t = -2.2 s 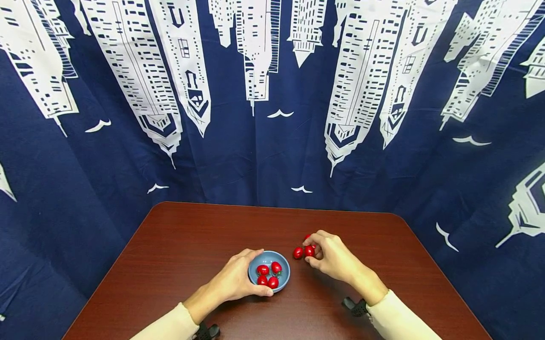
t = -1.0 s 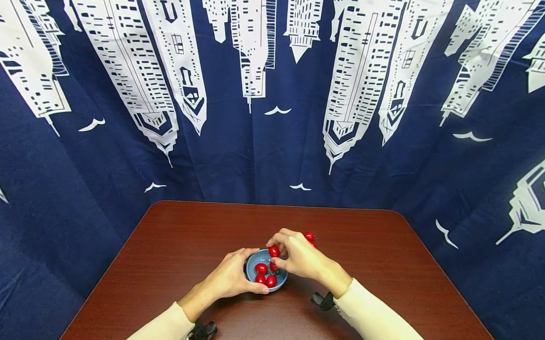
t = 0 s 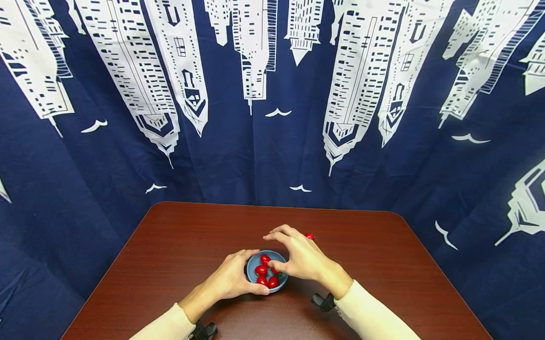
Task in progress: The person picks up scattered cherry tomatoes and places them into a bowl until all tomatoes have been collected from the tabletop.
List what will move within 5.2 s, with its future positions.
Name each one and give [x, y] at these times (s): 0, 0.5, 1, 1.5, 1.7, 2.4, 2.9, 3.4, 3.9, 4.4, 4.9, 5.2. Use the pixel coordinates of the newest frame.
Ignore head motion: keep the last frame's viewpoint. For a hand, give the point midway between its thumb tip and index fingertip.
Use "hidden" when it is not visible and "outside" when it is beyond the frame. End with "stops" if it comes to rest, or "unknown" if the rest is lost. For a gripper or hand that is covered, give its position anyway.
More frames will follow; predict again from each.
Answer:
right hand: [272, 251] [280, 249] [291, 248] [306, 250] [309, 251] [311, 256] [311, 258] [313, 260] [315, 260] [317, 258] [313, 255] [306, 255]

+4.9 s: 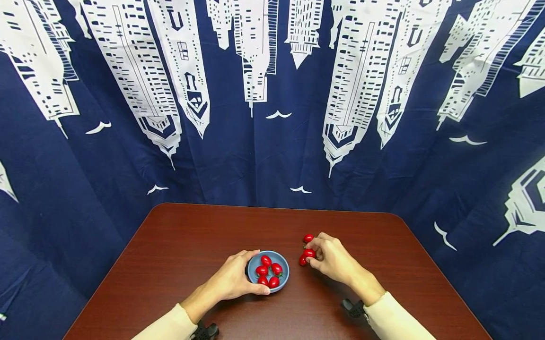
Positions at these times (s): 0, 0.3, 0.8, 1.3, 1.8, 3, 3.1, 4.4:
red cherry tomato: [309, 254] [303, 253] [289, 256] [276, 262] [270, 271] stops
right hand: [313, 255] [307, 255] [293, 258] [280, 264] [276, 264] [293, 260] [296, 259] [309, 260]

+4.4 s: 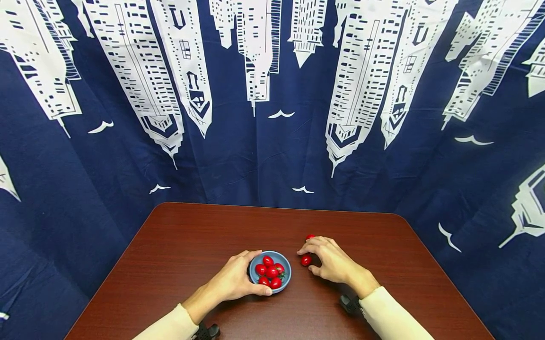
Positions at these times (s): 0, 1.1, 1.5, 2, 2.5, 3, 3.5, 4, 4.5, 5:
red cherry tomato: [306, 260] [304, 258] [302, 258] [298, 257] [293, 255] [284, 253] [278, 253] [276, 259] stops
right hand: [311, 260] [308, 260] [305, 259] [300, 258] [295, 257] [286, 255] [280, 255] [277, 253] [282, 254] [294, 253]

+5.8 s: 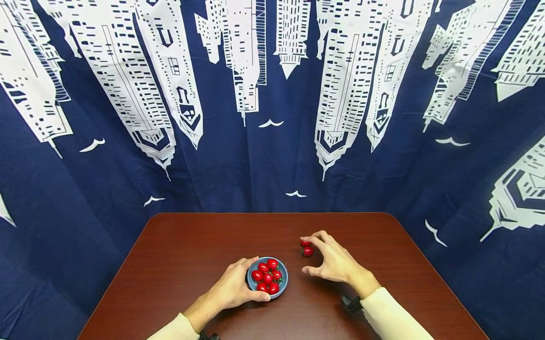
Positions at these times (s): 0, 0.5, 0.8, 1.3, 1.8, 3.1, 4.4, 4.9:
red cherry tomato: [307, 251] [307, 251] [307, 251] [307, 255] [305, 255] [284, 261] [279, 279] [279, 279]
right hand: [307, 254] [307, 256] [308, 258] [309, 256] [307, 256] [286, 264] [279, 269] [283, 264]

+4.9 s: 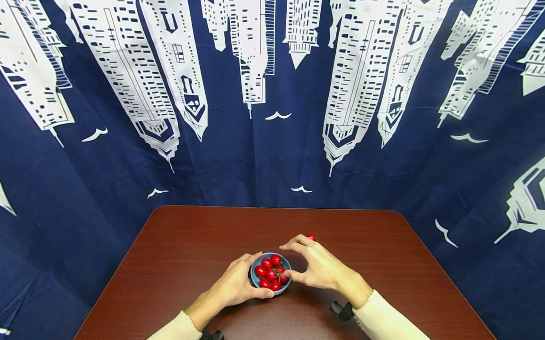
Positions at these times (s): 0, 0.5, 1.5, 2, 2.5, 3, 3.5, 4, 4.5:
right hand: [288, 261] [298, 251] [313, 242] [312, 240] [312, 241] [314, 242] [313, 243] [310, 243] [305, 243]

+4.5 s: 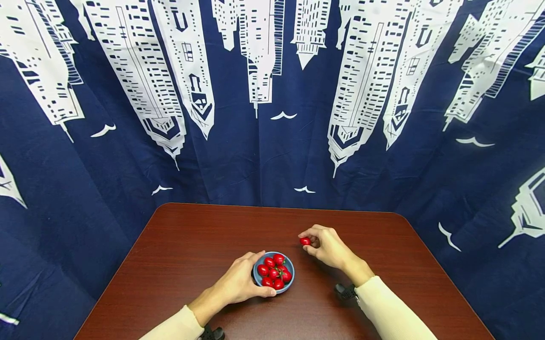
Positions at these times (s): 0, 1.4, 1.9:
red cherry tomato: [305, 242] [272, 259] [265, 266]
right hand: [308, 243] [276, 261] [269, 267]

